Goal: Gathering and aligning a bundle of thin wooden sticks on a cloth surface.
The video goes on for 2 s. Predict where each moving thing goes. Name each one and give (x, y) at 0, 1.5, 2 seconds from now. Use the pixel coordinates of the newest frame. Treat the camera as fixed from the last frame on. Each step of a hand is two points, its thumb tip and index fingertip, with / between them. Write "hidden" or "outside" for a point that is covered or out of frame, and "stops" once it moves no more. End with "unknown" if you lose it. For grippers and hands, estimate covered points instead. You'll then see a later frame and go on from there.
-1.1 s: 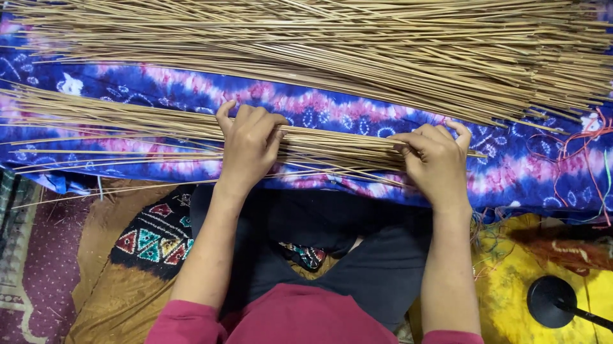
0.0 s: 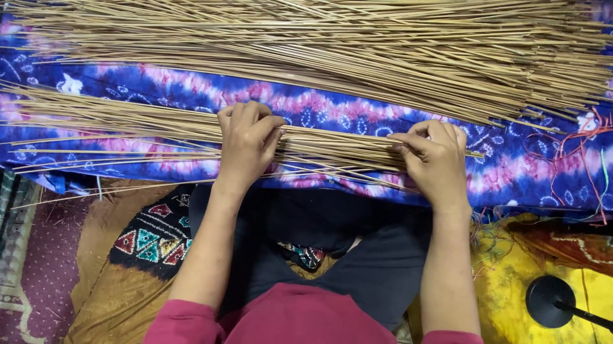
right hand: (397, 147)/(393, 140) (400, 141)/(397, 137) (416, 140)/(415, 140)

